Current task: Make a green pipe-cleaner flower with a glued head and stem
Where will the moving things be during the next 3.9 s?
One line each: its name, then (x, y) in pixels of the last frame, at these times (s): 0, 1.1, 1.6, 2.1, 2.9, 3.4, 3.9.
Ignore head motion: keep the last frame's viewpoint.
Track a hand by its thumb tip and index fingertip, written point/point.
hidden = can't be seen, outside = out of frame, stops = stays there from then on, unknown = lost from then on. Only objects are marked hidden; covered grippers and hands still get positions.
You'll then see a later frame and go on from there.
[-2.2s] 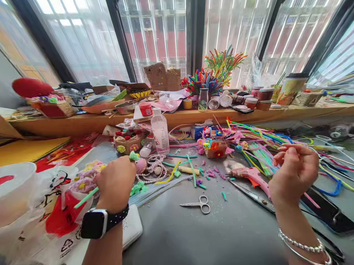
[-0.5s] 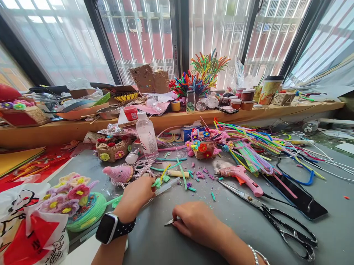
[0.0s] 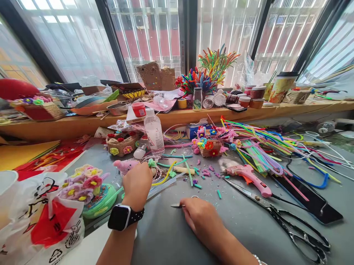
green pipe-cleaner flower: (152, 163) (180, 184) (166, 171) (170, 173) (181, 166) (190, 169) (183, 167)
small silver scissors: (180, 205) (190, 203) stops
short wooden-handled tool: (184, 170) (185, 171) (196, 153) (165, 178) stops
short yellow pipe cleaner: (167, 175) (176, 169) (163, 159) (147, 167) stops
light green pipe-cleaner piece: (188, 170) (188, 167) (193, 158) (193, 161) (203, 165) stops
left hand: (148, 168)/(148, 173) (171, 184)/(175, 185) (158, 175)/(159, 177) (165, 177)/(165, 180) (177, 167)/(176, 173) (186, 171)/(187, 174) (193, 170)/(194, 167)
right hand: (189, 209)/(183, 210) (193, 175)/(194, 175) (201, 159)/(201, 163) (201, 162)/(197, 160) (208, 158)/(204, 158) (196, 168)/(194, 168) (194, 169)/(191, 171)

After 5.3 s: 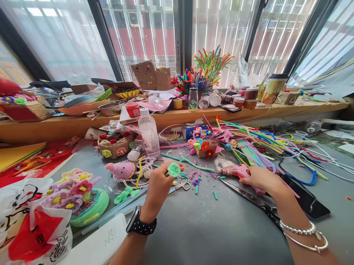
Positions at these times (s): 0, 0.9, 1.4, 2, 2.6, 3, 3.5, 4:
green pipe-cleaner flower: (174, 170) (190, 193) (189, 193) (188, 191) (192, 168) stops
pink hot glue gun: (239, 172) (238, 170) (236, 165) (234, 158) (230, 152) (229, 154) (230, 153) hidden
left hand: (182, 169)/(182, 169) (183, 194)/(186, 196) (182, 195)/(185, 195) (182, 194)/(184, 193) (186, 171)/(189, 175) stops

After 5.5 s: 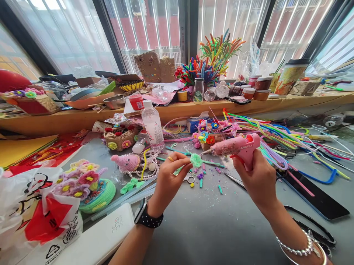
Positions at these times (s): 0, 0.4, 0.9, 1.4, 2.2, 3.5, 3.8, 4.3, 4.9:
green pipe-cleaner flower: (196, 160) (195, 160) (195, 159) (196, 160) (177, 151) (183, 155) stops
pink hot glue gun: (240, 147) (238, 147) (237, 146) (234, 146) (228, 150) (226, 151) stops
left hand: (191, 166)/(194, 165) (191, 165)/(194, 164) (190, 166)/(194, 164) (192, 166)/(195, 165) (190, 162)/(188, 160) (191, 165)/(189, 165) stops
right hand: (233, 157)/(243, 160) (235, 157)/(243, 161) (233, 158)/(243, 163) (231, 157)/(241, 165) (225, 158)/(235, 163) (222, 160)/(230, 163) stops

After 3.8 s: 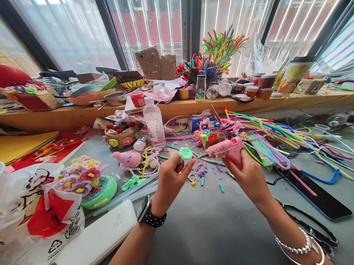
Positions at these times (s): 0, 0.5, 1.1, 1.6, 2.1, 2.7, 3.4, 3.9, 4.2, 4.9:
green pipe-cleaner flower: (185, 153) (186, 154) (186, 154) (184, 153) (187, 156) (185, 155) (185, 154) (184, 153) (182, 153) (163, 148)
left hand: (193, 162)/(190, 162) (193, 163)/(190, 164) (193, 162)/(189, 164) (192, 162)/(189, 162) (191, 162)/(189, 166) (189, 162)/(187, 167) (190, 161)/(183, 171) (188, 160)/(187, 168) (189, 159)/(181, 170) (171, 151)/(173, 160)

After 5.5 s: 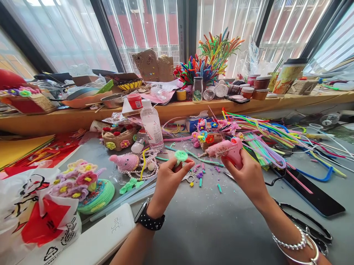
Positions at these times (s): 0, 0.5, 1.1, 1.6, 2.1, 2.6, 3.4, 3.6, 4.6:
green pipe-cleaner flower: (181, 156) (184, 155) (182, 155) (175, 153) (176, 153) (178, 153) (178, 153) (178, 153) (196, 158)
pink hot glue gun: (227, 149) (226, 150) (227, 150) (234, 145) stops
left hand: (194, 164)/(192, 165) (200, 166)/(196, 165) (196, 164)/(196, 165) (190, 158)/(187, 162) (192, 159)/(187, 163) (188, 156)/(188, 164) (188, 156)/(188, 164) (188, 156)/(188, 164) (196, 164)/(199, 170)
right hand: (223, 158)/(231, 160) (222, 160)/(231, 162) (223, 159)/(232, 160) (224, 158)/(237, 158) (232, 154)/(239, 161) (228, 157)/(242, 164) (229, 157)/(240, 164) (229, 156)/(241, 165) (230, 154)/(241, 163)

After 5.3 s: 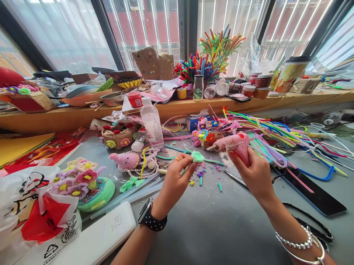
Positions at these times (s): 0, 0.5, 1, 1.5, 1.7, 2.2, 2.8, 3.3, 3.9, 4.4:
green pipe-cleaner flower: (197, 157) (196, 156) (197, 156) (197, 157) (197, 157) (193, 154) (193, 154) (192, 156) (179, 162) (184, 164)
pink hot glue gun: (233, 144) (233, 144) (233, 144) (233, 144) (233, 144) (236, 141) (241, 142) (236, 153) (240, 154) (240, 159)
left hand: (197, 164)/(200, 168) (197, 163)/(200, 168) (197, 164)/(201, 166) (198, 164)/(203, 165) (198, 165)/(203, 165) (194, 162)/(198, 164) (194, 161)/(197, 164) (187, 160)/(188, 160) (186, 160)/(189, 152) (182, 154)/(175, 143)
right hand: (230, 154)/(243, 163) (231, 154)/(242, 163) (230, 154)/(242, 163) (230, 155)/(242, 164) (230, 155)/(242, 164) (234, 152)/(235, 152) (234, 154)/(230, 157) (224, 163)/(219, 152) (227, 161)/(224, 153) (226, 165)/(218, 147)

